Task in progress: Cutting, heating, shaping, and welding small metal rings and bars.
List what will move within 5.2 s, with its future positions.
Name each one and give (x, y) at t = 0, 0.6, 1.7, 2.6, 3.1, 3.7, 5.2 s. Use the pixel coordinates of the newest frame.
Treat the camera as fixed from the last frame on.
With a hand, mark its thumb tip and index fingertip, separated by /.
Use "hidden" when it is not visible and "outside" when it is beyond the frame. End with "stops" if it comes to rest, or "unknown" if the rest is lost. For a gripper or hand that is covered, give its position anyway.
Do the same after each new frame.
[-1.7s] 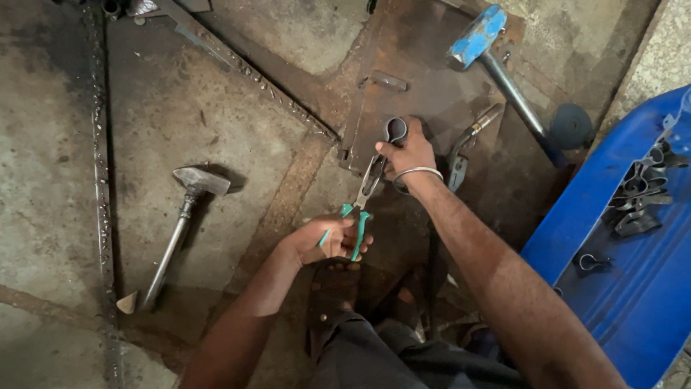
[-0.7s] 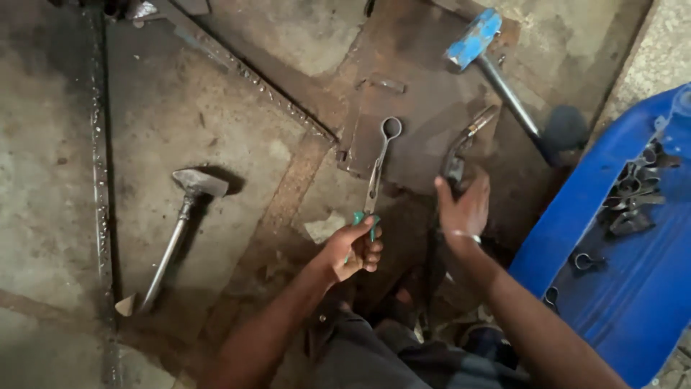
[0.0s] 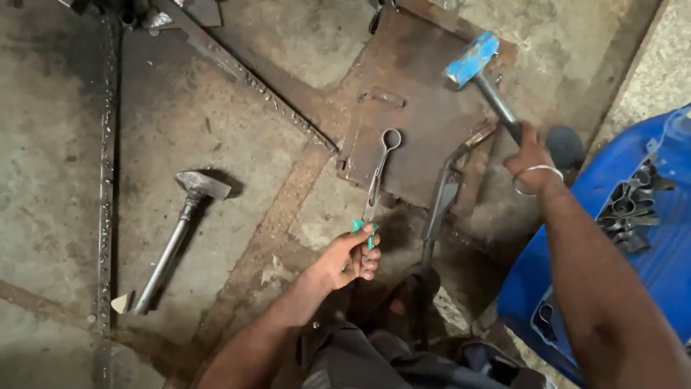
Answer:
blue-headed hammer: (485, 84) (517, 107) (437, 155) (496, 75) (481, 83) (487, 87) (487, 87)
welding torch: (444, 192) (444, 192) (444, 192) (444, 192) (444, 192) (453, 190) (372, 226)
left hand: (368, 226)/(373, 242) (367, 226)/(373, 243) (373, 230)/(374, 246) (374, 234)/(375, 250) (370, 234)/(372, 250) (374, 235)/(377, 251) (378, 237)/(380, 250)
right hand: (510, 156)/(527, 120) (488, 193)/(488, 196) (448, 204)/(460, 222) (504, 125)/(528, 129) (515, 124)/(524, 108) (430, 210)/(469, 204) (467, 228)/(461, 249)

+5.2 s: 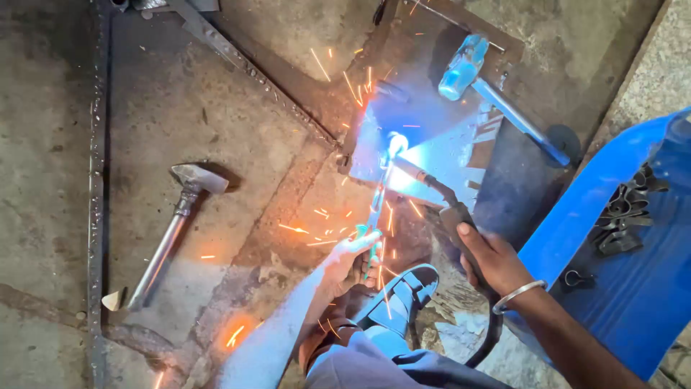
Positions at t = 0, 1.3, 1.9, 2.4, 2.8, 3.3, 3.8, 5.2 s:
green-handled pliers: (373, 219) (373, 221) (373, 221) (373, 222) (372, 221) (319, 176) (314, 166) (328, 138)
metal ring clamp: (394, 149) (394, 150) (395, 149) (394, 151) (397, 150) (387, 137) (391, 145) (386, 82)
blue-headed hammer: (485, 89) (485, 89) (485, 89) (485, 89) (485, 89) (485, 89) (485, 89) (477, 74)
welding torch: (457, 218) (459, 217) (458, 217) (455, 218) (466, 214) (482, 222) (467, 220) (433, 217)
left hand: (374, 236)/(375, 249) (374, 234)/(376, 249) (374, 236)/(377, 249) (374, 236)/(378, 249) (374, 234)/(375, 249) (306, 190)/(292, 182) (286, 170)/(286, 159) (326, 154)/(314, 152)
right hand: (463, 227)/(456, 248) (464, 225)/(457, 247) (467, 227)/(455, 247) (464, 227)/(455, 248) (470, 226)/(462, 249) (490, 233)/(478, 261) (466, 236)/(473, 264) (517, 135)/(524, 123)

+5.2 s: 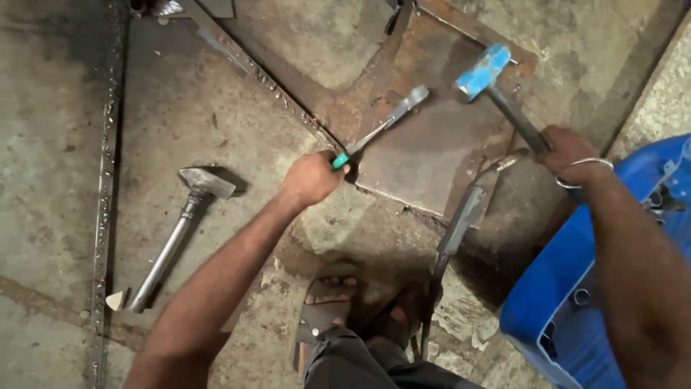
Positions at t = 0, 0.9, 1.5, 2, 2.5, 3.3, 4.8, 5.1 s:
green-handled pliers: (350, 153) (346, 152) (349, 150) (344, 149) (336, 189) (331, 211) stops
metal ring clamp: (409, 102) (392, 114) (396, 108) (386, 120) (399, 135) (407, 189) (407, 196) (407, 197)
blue-headed hammer: (499, 95) (435, 113) (455, 111) (420, 119) (470, 140) (480, 136) stops
welding torch: (464, 216) (464, 216) (464, 216) (464, 216) (464, 216) (508, 231) (462, 264) (461, 264)
left hand: (347, 169)/(335, 167) (340, 168)/(334, 165) (341, 167)/(334, 165) (341, 166)/(329, 167) (331, 205)/(320, 202) (310, 216)/(306, 210) (310, 214)/(300, 204) (311, 212)/(301, 201)
right hand: (536, 155)/(544, 143) (450, 176)/(457, 200) (466, 187)/(471, 202) (448, 179)/(468, 191) (454, 177)/(449, 198) (490, 228)/(509, 229) (470, 277)/(467, 294) (472, 277)/(465, 293)

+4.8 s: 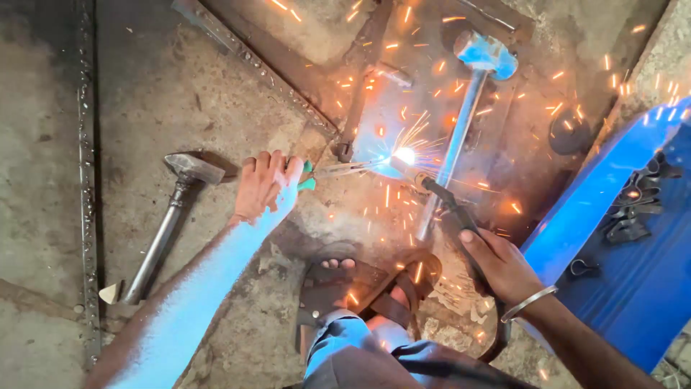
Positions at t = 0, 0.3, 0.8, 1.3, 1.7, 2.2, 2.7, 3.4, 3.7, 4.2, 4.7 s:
green-handled pliers: (317, 174) (318, 173) (318, 174) (318, 172) (319, 174) (319, 175) (323, 177) (328, 193) stops
metal ring clamp: (399, 158) (400, 158) (399, 158) (398, 157) (399, 158) (399, 159) (397, 147) (386, 151) (389, 144) (391, 144) (391, 152)
blue-headed hammer: (475, 89) (475, 89) (475, 89) (475, 89) (475, 89) (475, 89) (475, 89) (421, 183) (455, 153) (553, 193) (465, 143)
welding torch: (457, 218) (457, 218) (456, 219) (455, 219) (456, 220) (502, 181) (483, 141) stops
left hand: (300, 181)/(288, 170) (301, 178)/(289, 167) (295, 177)/(293, 166) (296, 174)/(295, 161) (292, 177)/(291, 169) (296, 176)/(290, 172) (312, 195)/(295, 172) (319, 221)/(303, 199) (314, 217)/(302, 199) (308, 210)/(302, 193) (306, 206)/(305, 198)
right hand: (465, 235)/(462, 253) (468, 235)/(460, 252) (465, 235)/(466, 261) (462, 232)/(461, 256) (467, 235)/(469, 259) (490, 194)/(501, 196) (432, 175)/(461, 160) (443, 242)/(451, 256) (460, 217)/(459, 223) (506, 245)/(490, 237) (479, 219)/(464, 235)

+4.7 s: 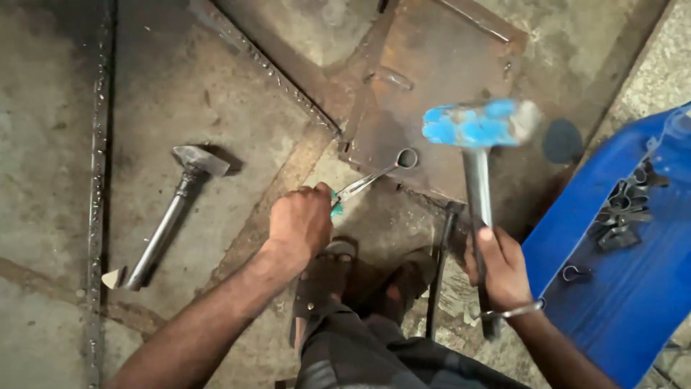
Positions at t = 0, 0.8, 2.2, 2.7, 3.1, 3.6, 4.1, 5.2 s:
green-handled pliers: (343, 196) (337, 196) hidden hidden hidden (383, 149) (338, 196) (326, 203)
blue-headed hammer: (477, 155) (471, 118) (426, 118) stops
left hand: (318, 209)/(317, 201) (327, 224)/(310, 199) unknown
right hand: (485, 229)/(470, 245) (472, 175)/(492, 181) (527, 287)/(533, 275) unknown

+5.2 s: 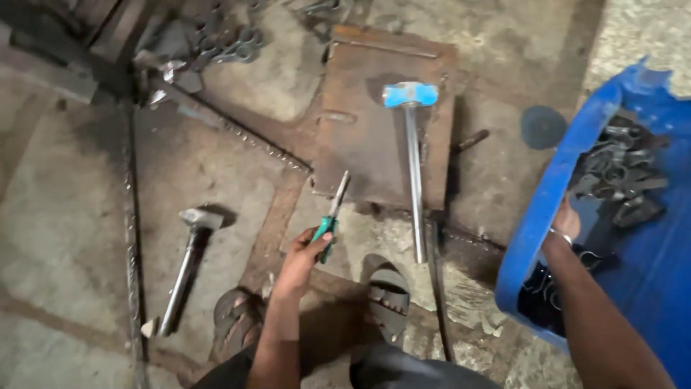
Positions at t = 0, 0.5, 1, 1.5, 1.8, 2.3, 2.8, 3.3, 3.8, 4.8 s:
green-handled pliers: (330, 215) (323, 226) (330, 232) (333, 229) (331, 231) (334, 228) (336, 229) (340, 231) (345, 234) (351, 234)
left hand: (327, 236)/(328, 237) (322, 246)/(326, 247) (320, 253)/(332, 250) (322, 247)/(337, 240) (321, 248)/(336, 242) (324, 247)/(336, 249) (324, 246)/(336, 245) (329, 248)/(345, 244) (347, 252)/(360, 254) (349, 239)/(360, 257)
right hand: (546, 202)/(559, 199) (579, 221)/(577, 219) (350, 161)/(362, 155) (342, 165)/(357, 159) (343, 163)/(359, 157) (347, 161)/(363, 157) (347, 166)/(362, 161) (347, 169)/(360, 161) (345, 170)/(357, 162) (407, 166)/(426, 155)

